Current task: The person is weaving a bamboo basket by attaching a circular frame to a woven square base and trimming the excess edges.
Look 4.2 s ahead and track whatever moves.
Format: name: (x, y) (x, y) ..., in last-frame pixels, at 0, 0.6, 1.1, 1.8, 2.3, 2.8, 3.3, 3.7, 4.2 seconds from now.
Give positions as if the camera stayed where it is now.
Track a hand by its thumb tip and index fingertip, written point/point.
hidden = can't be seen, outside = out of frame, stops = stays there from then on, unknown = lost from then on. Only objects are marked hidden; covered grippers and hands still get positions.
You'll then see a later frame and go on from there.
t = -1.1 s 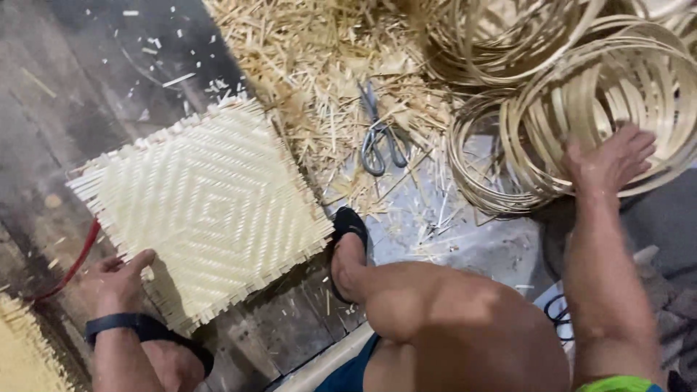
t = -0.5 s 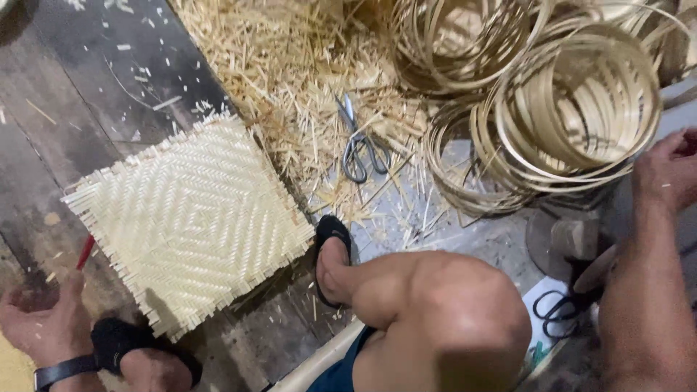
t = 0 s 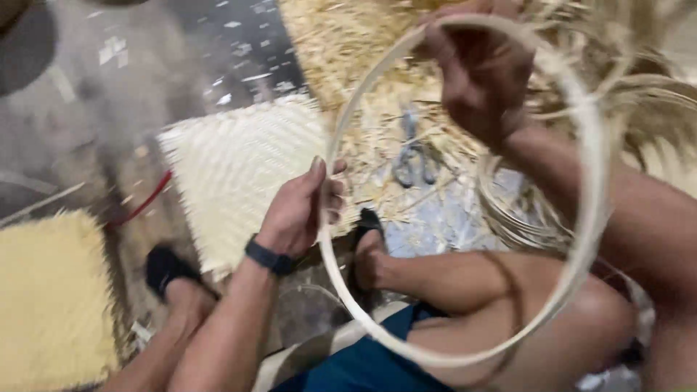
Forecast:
round bamboo hoop: (462, 191) (238, 159) (262, 190) (269, 197) (269, 193) (267, 194) (262, 201) (271, 208) (271, 212)
pale square woven bamboo mat with diamond pattern: (255, 181) (255, 181) (255, 181) (255, 181) (255, 181) (256, 187) (254, 196) (264, 205) (265, 208)
left hand: (313, 166)/(341, 182) (145, 188)/(154, 181) (205, 218)/(198, 214) (212, 222)/(206, 223) (207, 220)/(203, 219) (242, 150)/(236, 141) (239, 145)/(237, 151) (246, 151)/(240, 163) (208, 179)/(209, 194)
right hand: (430, 32)/(431, 23) (311, 133)/(310, 122) (316, 168)/(317, 157) (322, 173)/(326, 169) (325, 174)/(327, 170) (252, 271)/(244, 235) (250, 145)/(252, 144) (286, 152)/(297, 163) (293, 149)/(302, 172)

